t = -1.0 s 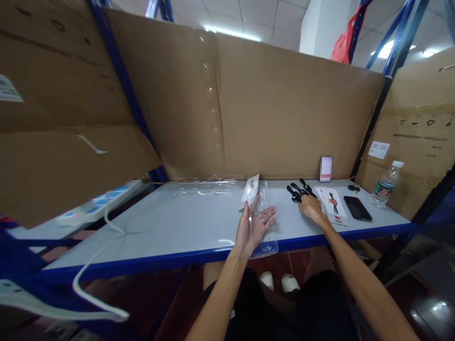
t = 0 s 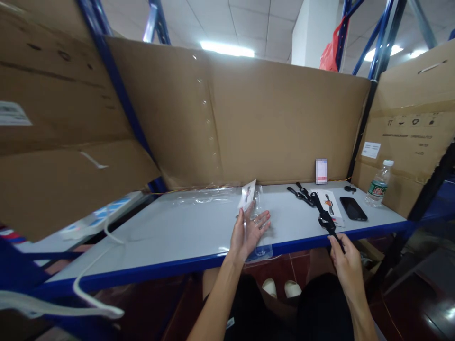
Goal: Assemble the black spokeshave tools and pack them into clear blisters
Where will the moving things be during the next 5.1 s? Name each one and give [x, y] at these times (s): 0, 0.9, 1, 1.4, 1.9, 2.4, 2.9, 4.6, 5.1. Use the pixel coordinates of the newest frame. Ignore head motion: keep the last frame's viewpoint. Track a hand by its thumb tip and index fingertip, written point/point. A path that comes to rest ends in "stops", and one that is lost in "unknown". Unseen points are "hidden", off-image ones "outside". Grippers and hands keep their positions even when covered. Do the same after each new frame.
black spokeshave: [326, 222] [342, 206] [327, 212] [274, 214] [256, 220] [253, 221] [267, 219] [266, 219] [253, 214]
clear plastic blister: [258, 232] [257, 231] [258, 232] [260, 231] [258, 238] [253, 228] [266, 228] [263, 228] [249, 217]
printed backing card: [329, 205] [329, 205] [329, 205] [329, 205] [329, 205] [329, 205] [328, 204] [297, 216] [297, 216]
left hand: [245, 208]/[255, 202] [245, 208]/[255, 202] [245, 208]/[255, 202] [245, 207]/[256, 201] [244, 208]/[256, 201] [241, 212]/[252, 204] [256, 207]/[265, 203] unknown
right hand: [329, 235]/[330, 239] [345, 220]/[340, 222] [332, 220]/[330, 227] [270, 185]/[279, 199] [245, 197]/[249, 201] [273, 193]/[270, 191] [324, 218]/[337, 212] [255, 235]/[260, 244] unknown

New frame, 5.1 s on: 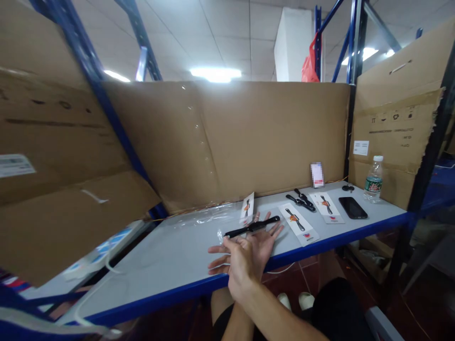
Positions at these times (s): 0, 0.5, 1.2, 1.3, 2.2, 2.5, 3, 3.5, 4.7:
black spokeshave: [255, 226] [248, 230] [247, 234] [246, 234] [232, 240] [231, 242] [229, 244] [226, 244] [226, 240]
clear plastic blister: [250, 230] [245, 232] [245, 236] [244, 236] [238, 244] [239, 246] [238, 246] [235, 245] [232, 237]
printed backing card: [297, 223] [297, 223] [299, 224] [301, 227] [303, 233] [304, 235] [321, 271] [311, 281] [281, 277]
left hand: [252, 224]/[258, 212] [244, 227]/[252, 220] [245, 227]/[255, 218] [245, 228]/[254, 219] [212, 236]/[232, 223] [208, 241]/[229, 224] [206, 246]/[225, 225] [202, 248]/[222, 227] [207, 242]/[227, 225]

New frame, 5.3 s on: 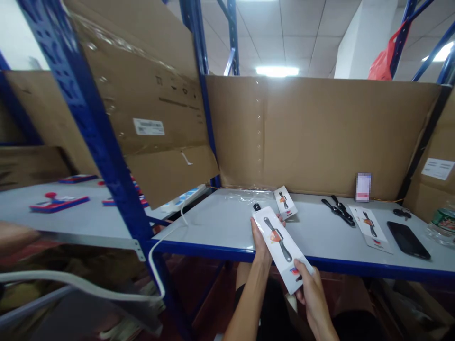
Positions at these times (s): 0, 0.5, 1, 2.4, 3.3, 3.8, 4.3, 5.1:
printed backing card: [280, 246] [274, 230] [273, 227] [280, 202] stops
clear plastic blister: hidden hidden hidden [248, 196] [249, 195] [252, 196] [260, 211] [335, 227]
right hand: [293, 257]/[295, 270] [285, 234]/[283, 242] [283, 230]/[280, 235] [309, 220]/[311, 218] [324, 232]/[320, 235] [323, 233]/[319, 237] [321, 236]/[315, 235] [335, 248]/[326, 254]

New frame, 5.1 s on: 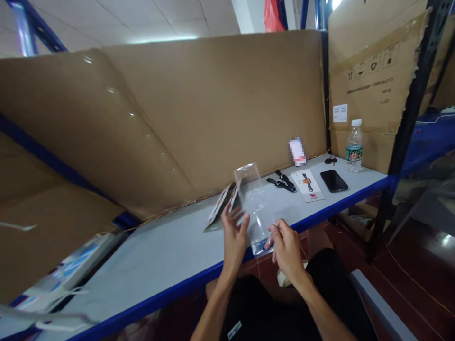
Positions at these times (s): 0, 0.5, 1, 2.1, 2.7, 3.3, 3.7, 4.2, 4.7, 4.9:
black spokeshave: [280, 185] [280, 185] hidden [264, 220] [253, 250] [250, 226] [233, 205] [232, 221] stops
clear plastic blister: [255, 208] [238, 224] [233, 232] [231, 235] [231, 234] [229, 239] [233, 236] [225, 228] [227, 226] [228, 235]
left hand: [245, 211]/[235, 201] [220, 209]/[236, 203] [219, 212]/[236, 203] [220, 210]/[240, 203] [222, 210]/[243, 202] [226, 209]/[246, 202] [223, 211]/[235, 201] [225, 212]/[243, 208] [227, 212]/[239, 207] [228, 212]/[239, 210]
right hand: [270, 224]/[266, 233] [291, 191]/[291, 190] unknown

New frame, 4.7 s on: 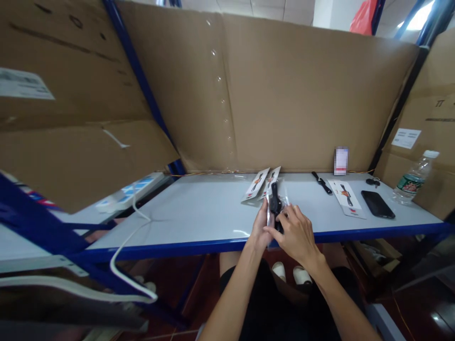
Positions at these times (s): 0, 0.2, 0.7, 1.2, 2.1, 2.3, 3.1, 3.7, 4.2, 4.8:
black spokeshave: [276, 206] [274, 208] [274, 207] [275, 208] [274, 207] [275, 207] [264, 205] [254, 207] stops
clear plastic blister: [277, 210] [276, 218] [276, 218] [278, 219] [278, 220] [278, 219] [268, 210] [261, 210] [258, 210] [254, 205]
printed backing card: [347, 197] [347, 197] [347, 197] [345, 194] [343, 192] [345, 193] [358, 227] [339, 277] [323, 272] [319, 282]
left hand: [270, 196]/[282, 196] [271, 196]/[281, 198] [269, 199]/[279, 199] [270, 198]/[281, 198] [269, 198]/[281, 197] [269, 198]/[280, 198] [253, 200]/[270, 196] [238, 205]/[257, 194] stops
right hand: [266, 225]/[276, 221] [285, 223]/[283, 227] [356, 219]/[351, 220] [342, 206]/[353, 203] [339, 205]/[352, 202] [345, 205]/[356, 202] [371, 251]/[345, 231] [371, 328]/[357, 283] [353, 318]/[339, 274] [352, 338]/[333, 288]

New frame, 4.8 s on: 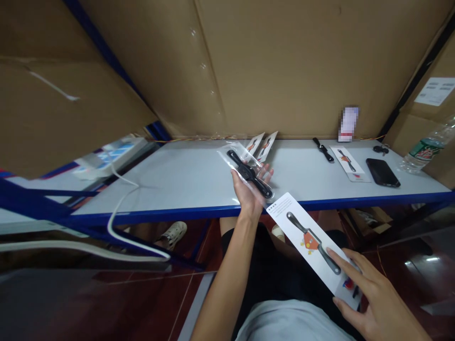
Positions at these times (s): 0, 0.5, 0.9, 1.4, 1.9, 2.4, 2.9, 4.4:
black spokeshave: [247, 172] [248, 172] [250, 172] [241, 154] [237, 154] hidden hidden hidden
clear plastic blister: [247, 171] [250, 174] [252, 173] [238, 150] hidden hidden hidden hidden
printed backing card: [314, 246] [313, 249] [314, 247] [271, 192] [264, 189] [247, 174] [260, 175] [259, 180]
left hand: [230, 167]/[249, 159] [231, 167]/[251, 160] [235, 166]/[254, 160] [237, 166]/[260, 158] [238, 168]/[262, 159] unknown
right hand: [341, 290]/[328, 251] [343, 295]/[329, 255] [342, 290]/[329, 250] [287, 226]/[287, 194] [292, 201]/[283, 188] [272, 175]/[269, 166] [285, 199]/[285, 205] [290, 202]/[291, 216]

